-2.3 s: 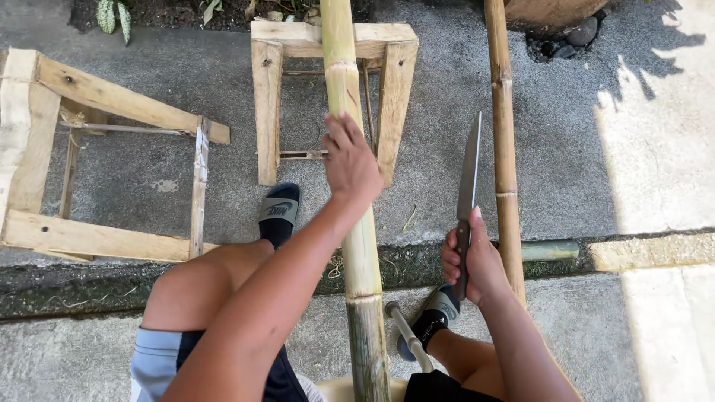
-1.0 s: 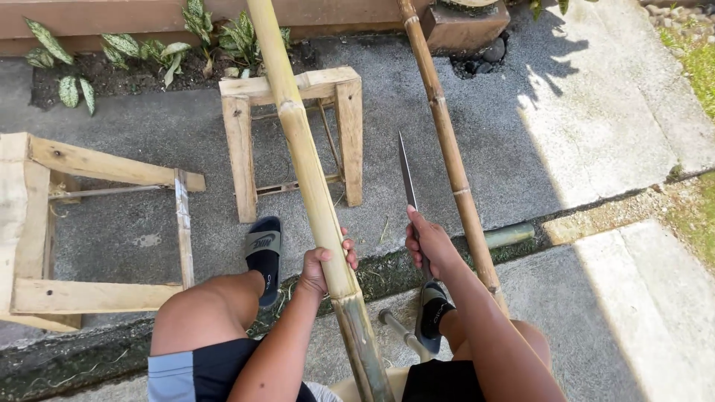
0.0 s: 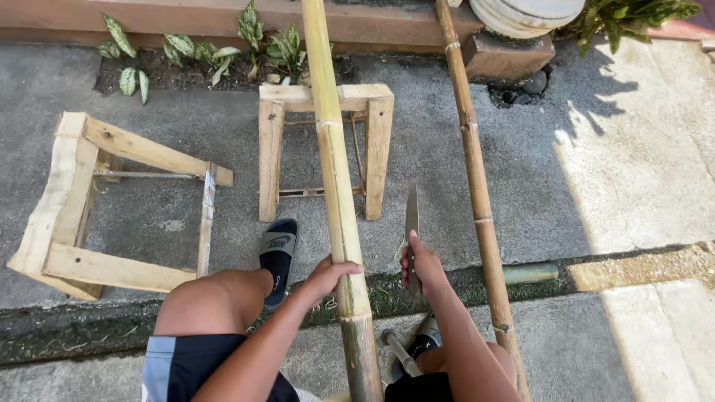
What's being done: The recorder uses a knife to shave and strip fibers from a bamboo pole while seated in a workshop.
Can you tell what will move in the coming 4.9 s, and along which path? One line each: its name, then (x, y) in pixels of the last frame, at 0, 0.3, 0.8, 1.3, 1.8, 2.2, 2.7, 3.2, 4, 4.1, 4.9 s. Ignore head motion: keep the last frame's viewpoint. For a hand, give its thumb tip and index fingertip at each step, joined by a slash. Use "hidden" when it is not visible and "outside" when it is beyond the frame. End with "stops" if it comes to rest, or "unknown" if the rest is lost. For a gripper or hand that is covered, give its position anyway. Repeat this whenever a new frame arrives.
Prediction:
knife with dark handle: (412, 237) (409, 233) (407, 235) (382, 231) (330, 159) (316, 123) (315, 121) (312, 123) (315, 138) (315, 140) (317, 147)
left hand: (358, 272)/(352, 266) (275, 219)/(267, 211) (235, 277)/(250, 280) (392, 261)/(369, 263) (326, 163)/(307, 187) (329, 116)/(296, 138) (320, 100)/(308, 130) (315, 102)/(306, 133) (315, 118)/(306, 150) (315, 120)/(308, 151) (317, 126)/(310, 155)
right hand: (412, 236)/(404, 258) (408, 233)/(402, 252) (405, 235)/(400, 252) (367, 277)/(368, 282) (356, 166)/(368, 153) (338, 92)/(357, 109) (341, 91)/(352, 113) (341, 94)/(352, 115) (341, 107)/(352, 128) (342, 110)/(353, 131) (345, 119)/(356, 140)

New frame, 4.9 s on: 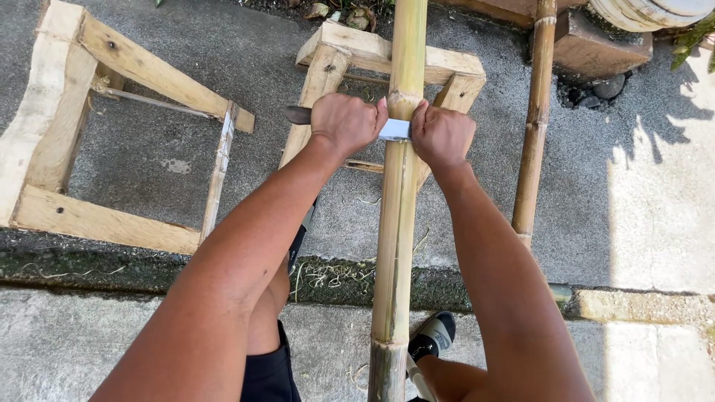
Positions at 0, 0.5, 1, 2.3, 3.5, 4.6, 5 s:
knife with dark handle: (374, 126) (364, 180) (346, 249) (369, 125) (371, 73) (372, 101) (375, 107)
left hand: (384, 100)/(361, 132) (374, 158)/(352, 185) (354, 232)/(334, 251) (381, 102)/(359, 131) (389, 44)/(367, 74) (389, 74)/(366, 108) (390, 83)/(366, 119)
right hand: (421, 99)/(425, 128) (411, 156)/(415, 183) (393, 227)/(397, 252) (414, 90)/(421, 128) (422, 45)/(425, 71) (420, 70)/(423, 98) (422, 80)/(424, 108)

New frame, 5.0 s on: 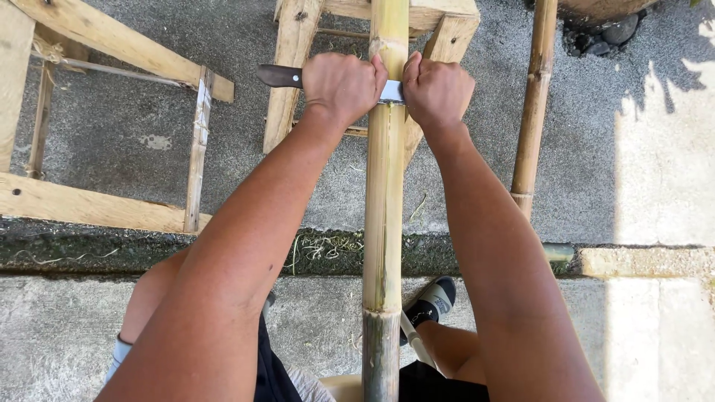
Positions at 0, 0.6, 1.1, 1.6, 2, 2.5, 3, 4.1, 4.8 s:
knife with dark handle: (363, 87) (362, 103) (361, 132) (355, 178) (351, 227) (342, 284) (345, 240) (344, 252) (347, 252)
left hand: (378, 58)/(354, 102) (379, 73)/(354, 116) (375, 105)/(351, 143) (372, 154)/(349, 183) (363, 208)/(344, 231) (354, 265)/(337, 283) (360, 219)/(340, 245) (357, 235)/(340, 255) (362, 235)/(341, 255)
right hand: (415, 52)/(419, 84) (414, 66)/(417, 97) (410, 98)/(413, 127) (407, 148)/(410, 174) (399, 199)/(400, 223) (389, 255)/(391, 277) (395, 212)/(398, 239) (394, 226)/(395, 247) (398, 226)/(397, 248)

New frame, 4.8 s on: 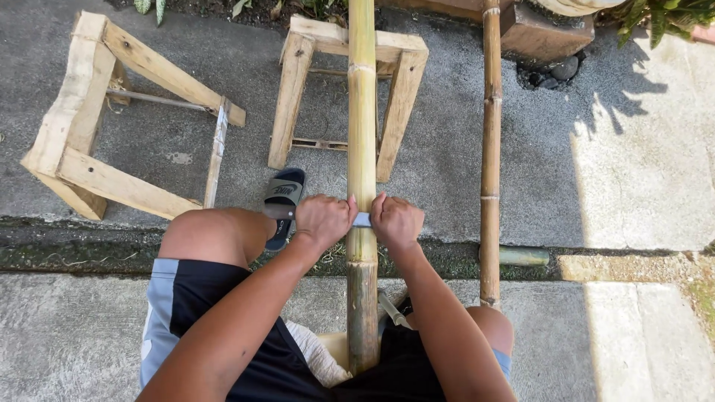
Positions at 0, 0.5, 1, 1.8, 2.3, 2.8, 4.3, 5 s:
knife with dark handle: (342, 218) (342, 224) (343, 223) (341, 253) (346, 172) (350, 76) (350, 121) (348, 178)
left hand: (353, 201)/(337, 223) (352, 205)/(337, 228) (352, 206)/(336, 231) (352, 235)/(337, 262) (354, 151)/(340, 182) (357, 54)/(345, 82) (357, 100)/(344, 130) (355, 159)/(343, 185)
right hand: (380, 194)/(382, 215) (380, 198)/(381, 218) (380, 201)/(382, 221) (379, 228)/(382, 248) (381, 144)/(386, 166) (382, 45)/(389, 70) (382, 94)/(389, 117) (381, 152)/(385, 173)

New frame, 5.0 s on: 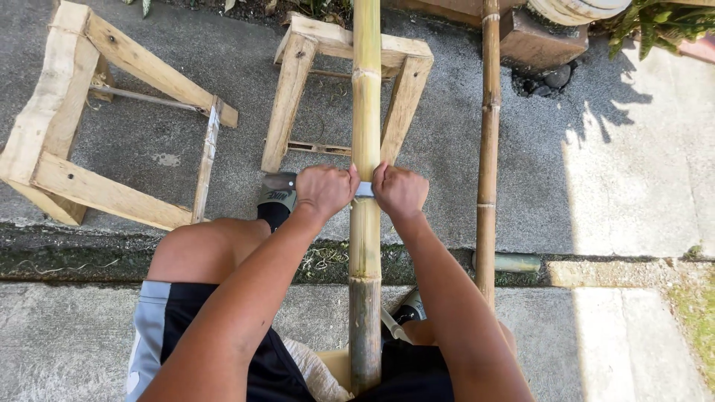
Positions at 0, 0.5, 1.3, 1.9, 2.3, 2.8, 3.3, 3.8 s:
knife with dark handle: (346, 188) (340, 266) (345, 184) (344, 186) (341, 213) (339, 256) (339, 108) (337, 104)
left hand: (354, 167)/(340, 194) (348, 246)/(335, 269) (355, 163)/(343, 185) (352, 165)/(339, 189) (349, 194)/(336, 216) (346, 233)/(334, 257) (346, 83)/(335, 117) (342, 81)/(331, 115)
right hand: (382, 161)/(385, 183) (378, 240)/(381, 260) (383, 156)/(387, 180) (381, 160)/(384, 184) (378, 187)/(382, 210) (374, 225)/(379, 245) (370, 73)/(379, 100) (367, 69)/(376, 95)

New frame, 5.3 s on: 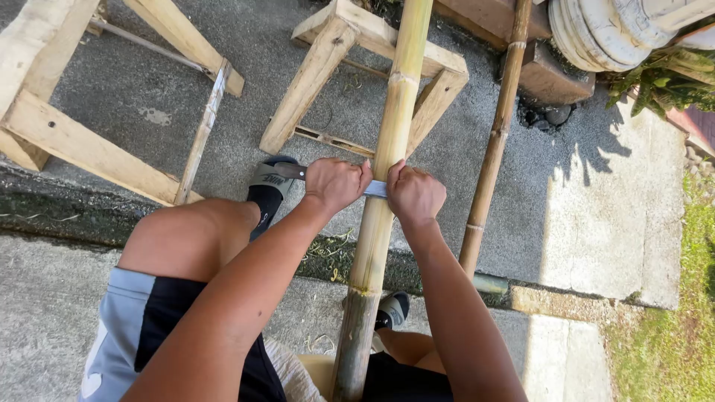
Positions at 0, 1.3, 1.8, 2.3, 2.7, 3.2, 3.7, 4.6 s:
knife with dark handle: (357, 183) (346, 240) (351, 216) (353, 202) (356, 199) (352, 239) (348, 244) (344, 262)
left hand: (368, 162)/(351, 185) (355, 217)/(344, 236) (361, 192)/(346, 214) (362, 184)/(349, 207) (365, 184)/(350, 210) (360, 215)/(347, 239) (358, 222)/(342, 248) (355, 239)/(340, 259)
right hand: (400, 158)/(400, 181) (387, 212)/(390, 234) (393, 191)/(394, 215) (395, 178)/(397, 203) (397, 177)/(398, 205) (392, 212)/(396, 237) (391, 219)/(391, 246) (387, 239)/(386, 263)

